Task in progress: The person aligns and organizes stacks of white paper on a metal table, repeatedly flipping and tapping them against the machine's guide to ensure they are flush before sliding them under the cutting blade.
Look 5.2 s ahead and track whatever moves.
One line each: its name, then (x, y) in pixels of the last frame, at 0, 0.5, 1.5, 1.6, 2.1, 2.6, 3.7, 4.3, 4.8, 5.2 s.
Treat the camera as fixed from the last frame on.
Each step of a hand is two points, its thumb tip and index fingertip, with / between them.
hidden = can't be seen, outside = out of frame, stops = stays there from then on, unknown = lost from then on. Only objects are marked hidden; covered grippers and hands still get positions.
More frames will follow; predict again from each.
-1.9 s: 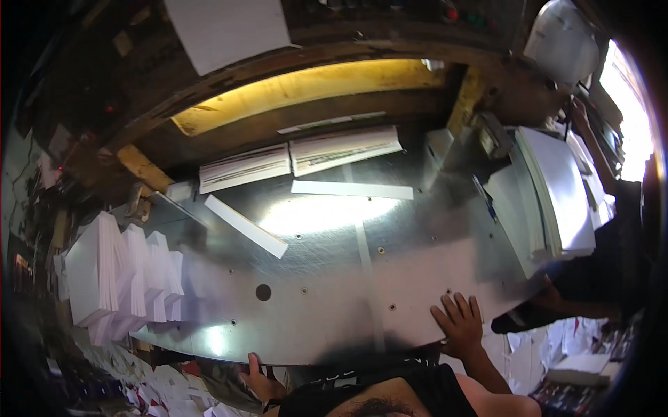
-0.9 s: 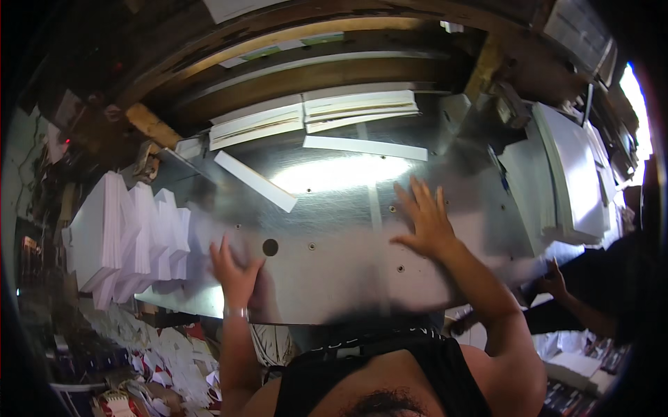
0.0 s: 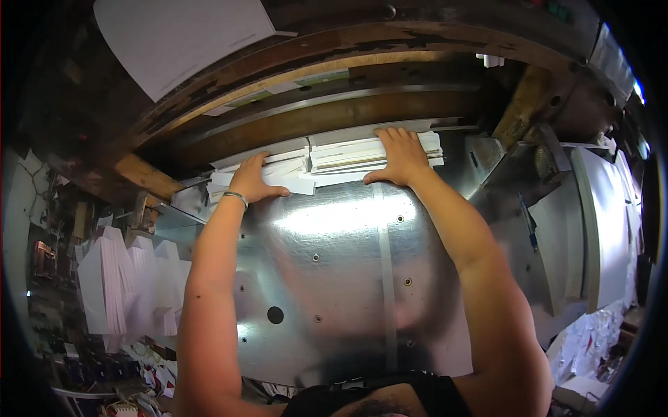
bundle of paper offcut strips: (326, 162) (319, 168) (312, 351) (297, 369) (265, 413) (259, 397) (293, 390) stops
white paper stack: (360, 132) (360, 132) (360, 132) (360, 132) (360, 132) (360, 132) (360, 132) (366, 113) (372, 116) (377, 126)
left hand: (286, 194)/(267, 157) (287, 199)/(264, 166) (300, 374)/(263, 371) (297, 372)/(288, 359) (271, 396)/(272, 377) (248, 387)/(253, 378) (277, 283)/(242, 266) (272, 282)/(238, 265) stops
right hand: (368, 181)/(381, 137) (365, 181)/(380, 137) (349, 360)/(325, 307) (339, 372)/(304, 329) outside/(260, 405) (320, 385)/(282, 359) (383, 181)/(391, 154) (418, 100)/(425, 110) (421, 100)/(425, 102) (427, 134)/(430, 132)

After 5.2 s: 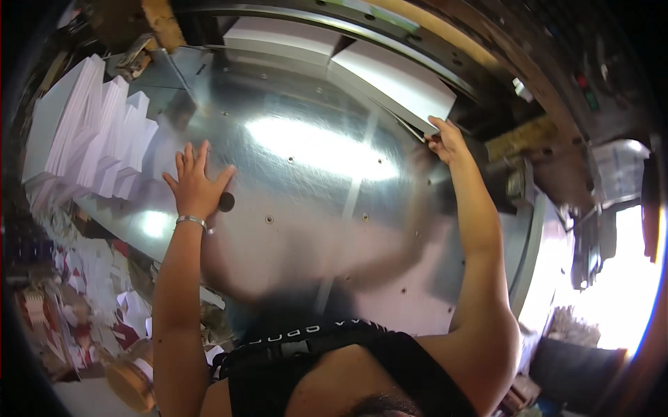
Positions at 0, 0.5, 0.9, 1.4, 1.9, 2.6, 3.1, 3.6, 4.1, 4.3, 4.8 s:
white paper stack: (395, 85) (388, 179) (325, 246) (290, 277) (295, 295) (291, 332) (299, 307) (310, 298) (282, 306) (286, 279) (291, 243)
left hand: (233, 168)/(206, 139) (236, 158)/(211, 131) (252, 153)/(243, 130) (291, 235)/(269, 194) (279, 318)/(267, 264) (271, 308)/(282, 276) (275, 308)/(274, 290) (268, 302)/(256, 287) (264, 305)/(246, 292) (231, 295)/(128, 288) (207, 233)/(199, 211)
right hand: (431, 116)/(432, 117) (430, 227)/(433, 213) (391, 290)/(399, 258) (371, 306)/(386, 246) (353, 300)/(364, 284) (362, 329)/(360, 298) (368, 294)/(373, 255) (315, 311)/(308, 271) (438, 286)/(451, 244) (382, 299)/(379, 269) (345, 303)/(361, 283)

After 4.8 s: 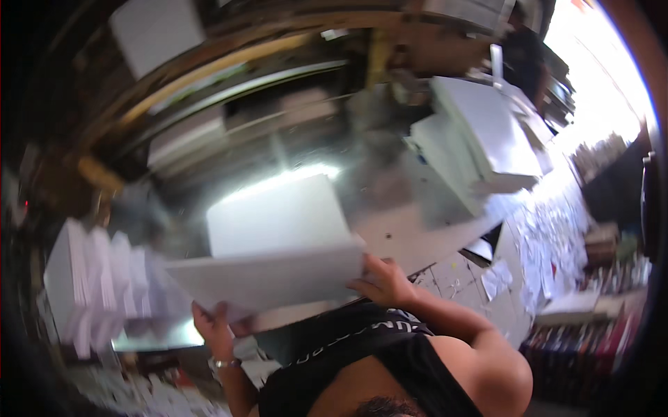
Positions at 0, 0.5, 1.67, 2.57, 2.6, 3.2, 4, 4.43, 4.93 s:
white paper stack: (271, 261) (292, 231) (265, 277) (303, 258) (305, 259) (309, 258) (89, 304) (49, 280) (59, 273)
left hand: (220, 300)/(206, 288) (229, 266)/(210, 240) (213, 306)/(195, 292) (233, 295)/(220, 281) (235, 296)/(221, 282) (260, 288)/(245, 272) (109, 337)/(86, 329) (42, 308)/(39, 314) (79, 381)/(77, 379)
right hand: (352, 281)/(351, 257) (327, 222)/(338, 183) (313, 258)/(301, 220) (358, 256)/(366, 226) (360, 257)/(366, 228) (377, 241)/(374, 230) (182, 208)/(181, 189) (61, 205)/(71, 193) (177, 158)/(188, 151)

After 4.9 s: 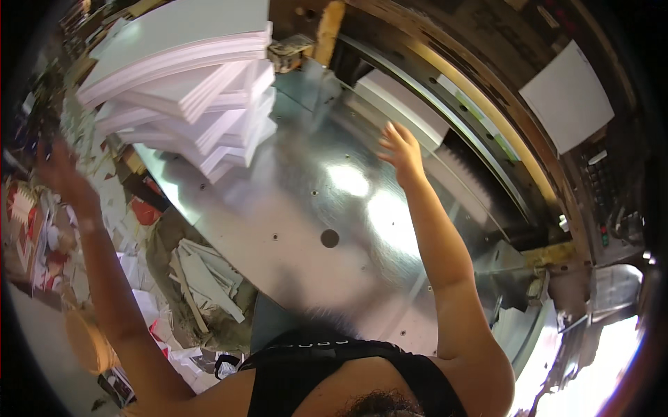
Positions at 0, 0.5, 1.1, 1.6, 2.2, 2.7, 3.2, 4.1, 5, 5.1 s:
white paper stack: (402, 107) (401, 110) (401, 109) (414, 183) (390, 347) (388, 337) (383, 322) (389, 329) (401, 316) (401, 315)
left hand: (56, 139)/(57, 132) (298, 271)/(300, 260) (293, 267)/(293, 257) (297, 260)/(296, 247) (424, 343)/(450, 320) (413, 330)/(414, 295) (382, 353)/(425, 315) (388, 353)/(418, 343) (388, 349)/(406, 348) (387, 350)/(405, 348)
right hand: (391, 120)/(393, 120) (439, 131)/(440, 140) (438, 133)/(437, 136) (439, 238)/(450, 225) (381, 399)/(397, 389) (396, 392)/(410, 376) (383, 368)/(408, 351) (439, 377)/(443, 361) (429, 369)/(433, 344) (428, 359)/(439, 335)

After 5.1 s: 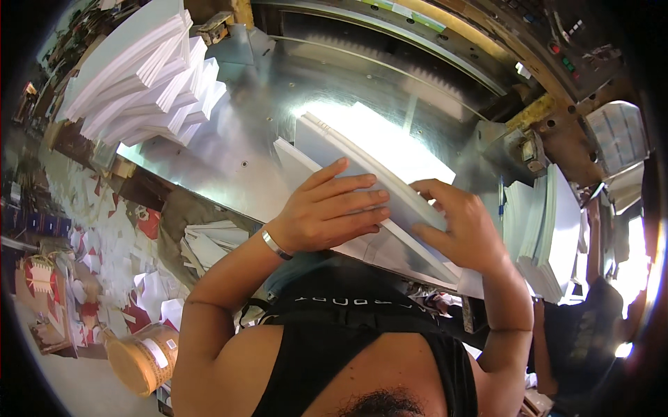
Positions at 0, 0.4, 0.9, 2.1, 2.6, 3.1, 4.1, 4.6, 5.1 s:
white paper stack: (376, 188) (394, 166) (376, 184) (392, 166) (350, 179) (284, 190) (362, 178) (359, 181) (372, 172)
left hand: (369, 222)/(382, 209) (366, 222)/(380, 208) (314, 179)/(307, 149) (339, 139)/(336, 114) (265, 195)/(219, 179) (238, 220)/(226, 214) (284, 185)/(273, 144) (284, 197)/(273, 170) (283, 195)/(277, 169)
right hand: (419, 222)/(418, 189) (509, 165)/(510, 132) (409, 298)/(431, 250) (434, 217)/(455, 194) (414, 198)/(418, 160) (352, 187)/(355, 144) (431, 204)/(441, 178) (402, 216)/(414, 199) (410, 207)/(418, 191)

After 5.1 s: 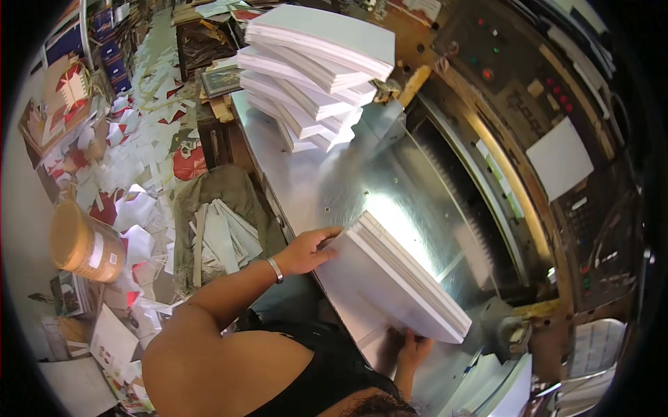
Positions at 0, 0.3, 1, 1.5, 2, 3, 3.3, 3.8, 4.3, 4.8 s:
white paper stack: (395, 284) (394, 230) (341, 14) (329, 32) (332, 40) stops
stack of large white sheets: (511, 388) (511, 388) (511, 388) (511, 388) (511, 388) (511, 388) (530, 387) (526, 386) (535, 388) (532, 408)
left hand: (336, 253)/(344, 231) (319, 213)/(322, 187) outside (280, 6)/(267, 7) outside (359, 277)/(378, 260) (362, 278)/(378, 260) (363, 276)/(378, 259) (364, 274)/(381, 258) (508, 393)/(487, 388)
right hand: (406, 327)/(420, 320) (412, 302)/(430, 286) (389, 23)/(383, 39) (417, 70)/(409, 64) (388, 311)/(406, 290) (478, 416)/(495, 416) outside outside outside outside

